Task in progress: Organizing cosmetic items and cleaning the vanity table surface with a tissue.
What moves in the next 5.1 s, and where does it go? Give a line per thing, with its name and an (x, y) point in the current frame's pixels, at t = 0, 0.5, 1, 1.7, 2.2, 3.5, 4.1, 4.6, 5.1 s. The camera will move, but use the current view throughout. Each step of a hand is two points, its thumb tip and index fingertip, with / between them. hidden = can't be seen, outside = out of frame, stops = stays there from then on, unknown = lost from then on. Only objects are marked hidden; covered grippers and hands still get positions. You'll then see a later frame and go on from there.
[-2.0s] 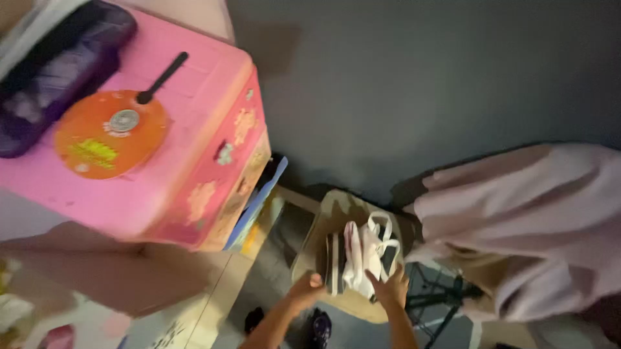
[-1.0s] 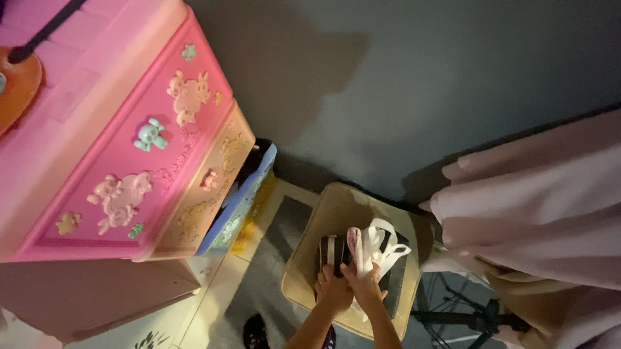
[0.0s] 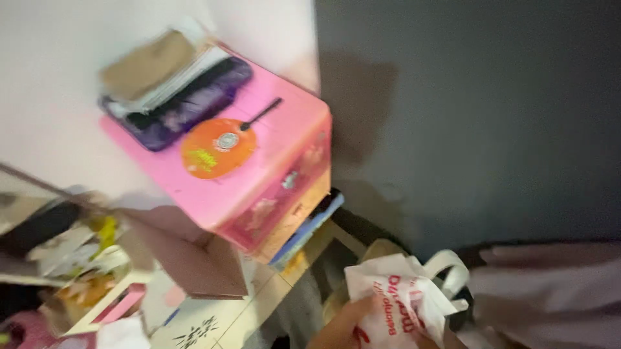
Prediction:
white shopping bag with red lettering: hidden hidden (229, 172) (139, 69) (168, 81) (154, 79) (160, 79) (152, 50) (152, 50)

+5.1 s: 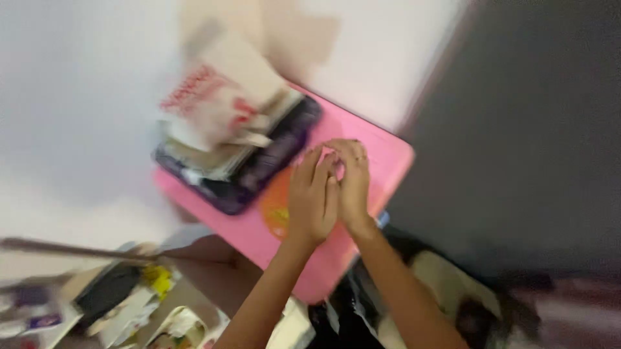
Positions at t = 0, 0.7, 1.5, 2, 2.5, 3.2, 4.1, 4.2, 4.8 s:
black pouch with beige stripes: hidden (448, 325) (450, 329) (410, 313) (345, 286) (315, 194) (329, 188) (329, 187) (327, 177)
plain black pouch: hidden (499, 331) (479, 331) (442, 285) (398, 231) (348, 163) (355, 144) (351, 145) (352, 117)
left hand: (332, 180)/(329, 152) outside/(417, 327) (460, 342)/(428, 317) unknown
right hand: (331, 162)/(330, 145) (492, 347)/(524, 345) outside unknown

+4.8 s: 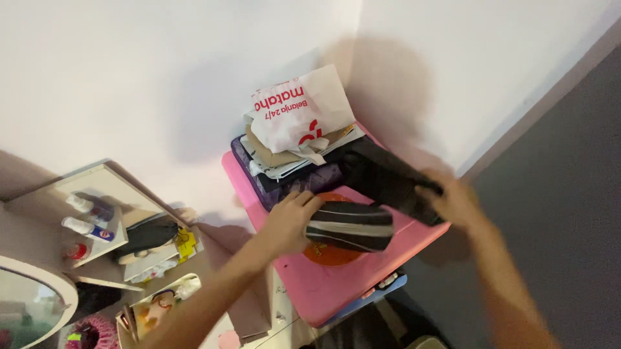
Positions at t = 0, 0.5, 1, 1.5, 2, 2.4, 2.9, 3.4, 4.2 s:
black pouch with beige stripes: (349, 227) (371, 230) (362, 225) (361, 220) (355, 222) (357, 215) (357, 227) stops
plain black pouch: (390, 180) (339, 198) (334, 196) (344, 190) stops
left hand: (310, 242)/(327, 209) (346, 263)/(333, 227) (351, 254)/(327, 222) (340, 238)/(293, 211) (359, 266)/(301, 219) (348, 259)/(298, 231) (309, 303)/(280, 267) outside outside
right hand: (417, 190)/(418, 177) (361, 188)/(352, 173) (368, 183)/(360, 174) (409, 185)/(395, 172) (404, 190)/(390, 179) (402, 203)/(404, 186) (384, 209)/(400, 191) (310, 321)/(342, 297) outside

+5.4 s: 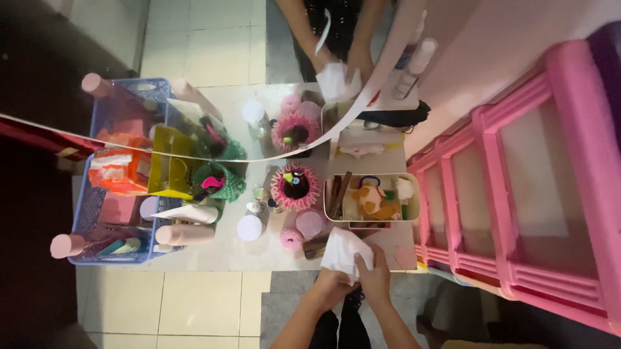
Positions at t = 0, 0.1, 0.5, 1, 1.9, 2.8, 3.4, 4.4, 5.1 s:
folded white tissues: (345, 255) (340, 260) (346, 268) (363, 258) (344, 248) (355, 263) (357, 252) (380, 255) (380, 255)
single white tissue: hidden hidden hidden hidden (412, 283) outside outside outside outside
left hand: (347, 272)/(351, 253) (329, 263)/(348, 254) (338, 258)/(355, 261) (338, 240)/(369, 243) (340, 246)/(309, 257) (350, 275)/(323, 267) (379, 273)/(360, 250) outside outside
right hand: (359, 255)/(370, 244) (358, 257)/(364, 251) (362, 268)/(364, 264) (388, 258)/(390, 254) (441, 296)/(435, 288) outside outside outside outside

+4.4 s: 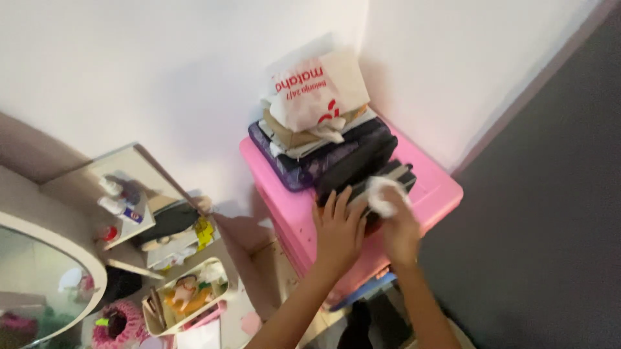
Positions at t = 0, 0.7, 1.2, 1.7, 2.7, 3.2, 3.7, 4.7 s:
single white tissue: (384, 195) (428, 165) (387, 107) (386, 101) (424, 137) (415, 154) (428, 200) (447, 169)
left hand: (361, 220)/(358, 199) (403, 148)/(368, 123) (392, 128)/(358, 113) (394, 122)/(352, 90) (402, 123)/(361, 96) (418, 159)/(384, 138) (390, 193)/(372, 165) (366, 222)/(357, 193)
right hand: (398, 210)/(394, 190) (425, 159)/(416, 140) (393, 106)/(384, 101) (390, 105)/(382, 92) (426, 145)/(416, 133) (418, 168)/(403, 156) (435, 211)/(419, 195) (443, 191)/(432, 175)

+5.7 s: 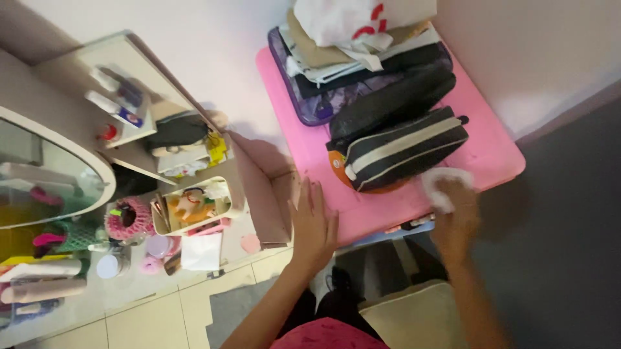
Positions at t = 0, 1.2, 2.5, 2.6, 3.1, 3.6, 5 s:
single white tissue: (446, 186) (278, 125) (316, 163) (321, 186) (441, 194) (373, 242) (321, 207)
left hand: (334, 211)/(314, 181) (287, 201)/(286, 185) (265, 226)/(265, 213) (269, 228)/(269, 216) (321, 227)/(313, 201) (311, 224)/(305, 203) (282, 233)/(277, 219)
right hand: (422, 210)/(414, 192) (266, 142)/(264, 121) (316, 186)/(299, 172) (319, 213)/(308, 201) (427, 213)/(426, 189) (379, 251)/(373, 247) (312, 233)/(302, 220)

